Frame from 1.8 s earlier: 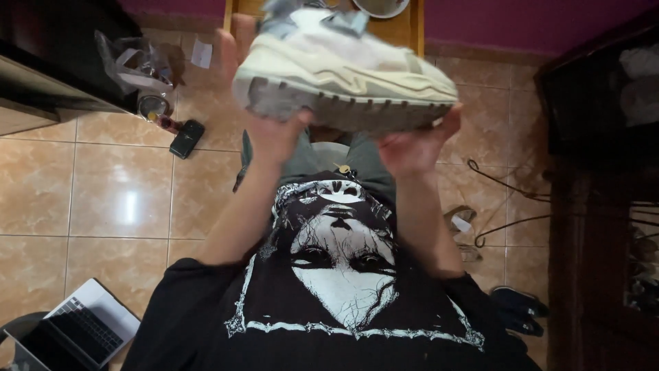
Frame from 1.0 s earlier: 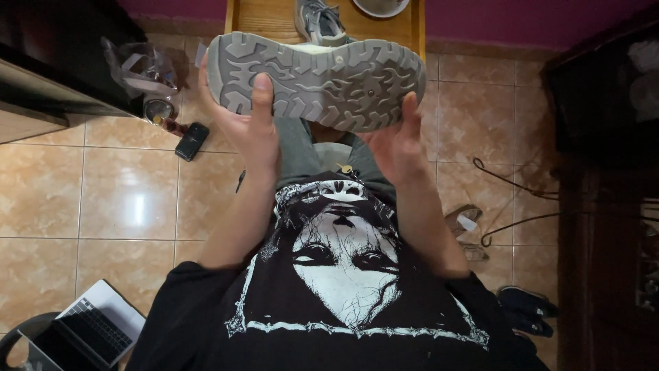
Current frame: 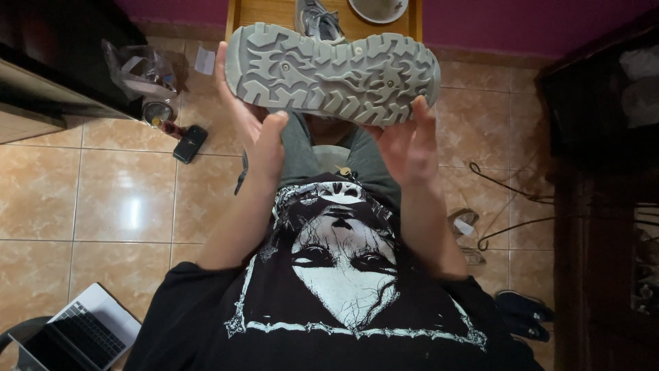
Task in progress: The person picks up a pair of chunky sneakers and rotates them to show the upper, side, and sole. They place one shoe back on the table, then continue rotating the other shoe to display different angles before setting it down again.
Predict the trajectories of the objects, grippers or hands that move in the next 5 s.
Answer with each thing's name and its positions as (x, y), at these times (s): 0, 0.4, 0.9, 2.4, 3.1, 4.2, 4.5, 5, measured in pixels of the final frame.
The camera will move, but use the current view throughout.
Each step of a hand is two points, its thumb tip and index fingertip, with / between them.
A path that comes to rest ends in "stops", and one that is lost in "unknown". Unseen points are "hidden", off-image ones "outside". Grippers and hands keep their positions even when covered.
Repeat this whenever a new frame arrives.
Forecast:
chunky white and grey sneaker: (332, 75) (334, 75) (335, 75) (314, 76) (318, 69) (321, 73) stops
left hand: (281, 116)/(222, 47) (283, 114)/(225, 48) (283, 116)/(223, 49) (251, 115)/(188, 51) (269, 76)/(222, 72) (283, 91)/(226, 82) (296, 102)/(236, 92) (296, 101)/(235, 91)
right hand: (422, 102)/(394, 68) (421, 102)/(395, 70) (417, 100)/(391, 74) (383, 131)/(366, 115) (365, 130)/(415, 66) (393, 105)/(414, 74) (394, 108)/(419, 74) (386, 110)/(423, 71)

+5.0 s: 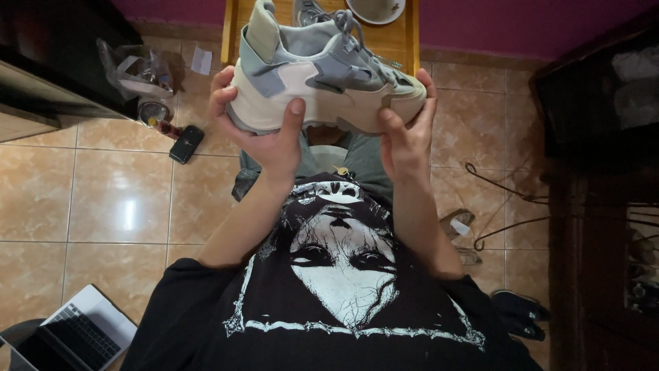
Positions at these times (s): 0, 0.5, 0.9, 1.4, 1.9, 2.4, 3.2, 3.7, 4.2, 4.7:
chunky white and grey sneaker: (323, 76) (320, 73) (323, 74) (323, 74) (324, 72) (339, 68) (355, 52) stops
left hand: (296, 103)/(235, 92) (292, 98)/(232, 89) (294, 101)/(233, 92) (295, 102)/(234, 91) (292, 101)/(236, 86) (304, 103)/(253, 68) outside outside outside outside
right hand: (385, 112)/(421, 73) (391, 108)/(420, 70) (395, 105)/(424, 71) (400, 103)/(426, 72) (390, 106)/(426, 71) (424, 108)/(434, 68) (420, 106)/(427, 71) (418, 105)/(431, 74) stops

